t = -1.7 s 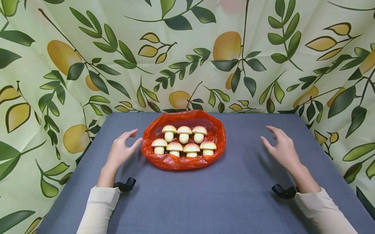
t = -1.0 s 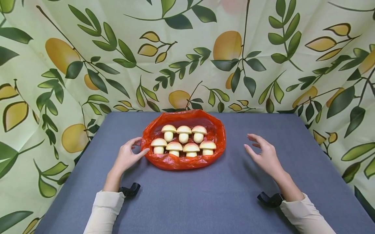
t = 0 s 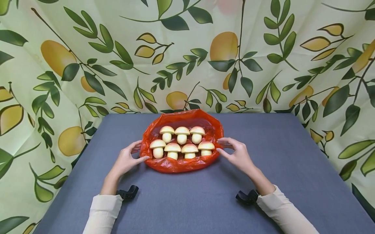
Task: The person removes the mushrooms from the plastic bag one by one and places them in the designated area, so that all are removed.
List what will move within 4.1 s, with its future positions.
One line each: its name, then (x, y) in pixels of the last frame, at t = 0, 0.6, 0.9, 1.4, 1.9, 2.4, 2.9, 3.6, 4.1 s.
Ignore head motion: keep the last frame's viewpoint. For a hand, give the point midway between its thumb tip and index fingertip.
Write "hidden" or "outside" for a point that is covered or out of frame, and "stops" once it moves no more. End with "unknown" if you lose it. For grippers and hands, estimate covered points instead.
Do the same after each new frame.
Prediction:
toy mushroom with red-tinged cap: (206, 148) (206, 148) (206, 148) (205, 148) (206, 147) (206, 144) (210, 140) (220, 138) (228, 135)
right hand: (219, 147) (208, 144) (207, 145) (206, 146) (207, 146) (209, 141) (212, 137) (223, 134) (231, 132)

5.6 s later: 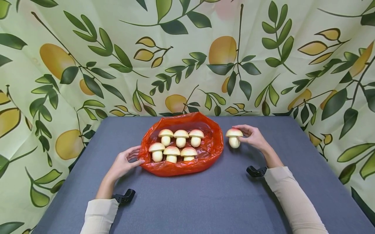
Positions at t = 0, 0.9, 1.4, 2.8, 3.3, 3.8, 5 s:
right hand: (237, 133) (236, 134) (236, 134) (243, 133) (239, 136) (229, 141) (203, 149)

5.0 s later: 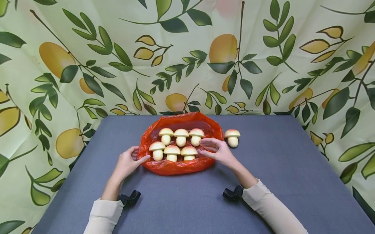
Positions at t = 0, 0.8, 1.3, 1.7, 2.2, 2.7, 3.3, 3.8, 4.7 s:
toy mushroom with red-tinged cap: (189, 153) (189, 153) (189, 154) (189, 153) (189, 152) (191, 150) (194, 148) (200, 148) (215, 148)
right hand: (203, 148) (192, 152) (191, 152) (191, 152) (192, 149) (194, 146) (197, 144) (203, 144) (219, 145)

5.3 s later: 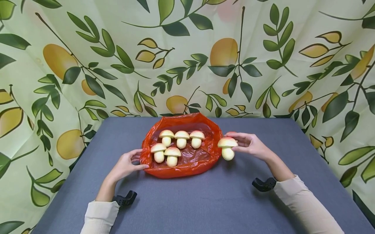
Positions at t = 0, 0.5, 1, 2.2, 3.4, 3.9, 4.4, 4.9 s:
toy mushroom with red-tinged cap: (227, 148) (235, 146) (242, 144) (250, 142) (248, 140) stops
right hand: (233, 143) (240, 142) (247, 139) (254, 138) (251, 137) (251, 137) (255, 137) (259, 137)

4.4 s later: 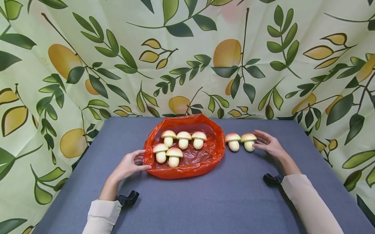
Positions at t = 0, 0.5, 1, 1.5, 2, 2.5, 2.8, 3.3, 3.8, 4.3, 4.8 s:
right hand: (257, 138) (262, 139) (259, 143) (244, 151) (220, 159) (200, 155) (194, 153) (184, 150) (180, 148) (177, 151) (177, 153)

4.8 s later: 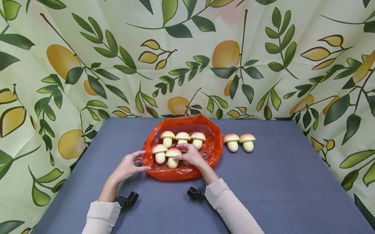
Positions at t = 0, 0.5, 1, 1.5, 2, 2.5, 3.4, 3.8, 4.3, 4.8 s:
toy mushroom with red-tinged cap: (173, 158) (174, 158) (174, 157) (174, 155) (176, 154) (181, 152) (189, 151) (195, 151) (202, 151) (208, 152)
right hand: (176, 153) (176, 155) (176, 154) (176, 152) (179, 150) (184, 148) (193, 147) (199, 148) (206, 148) (212, 148)

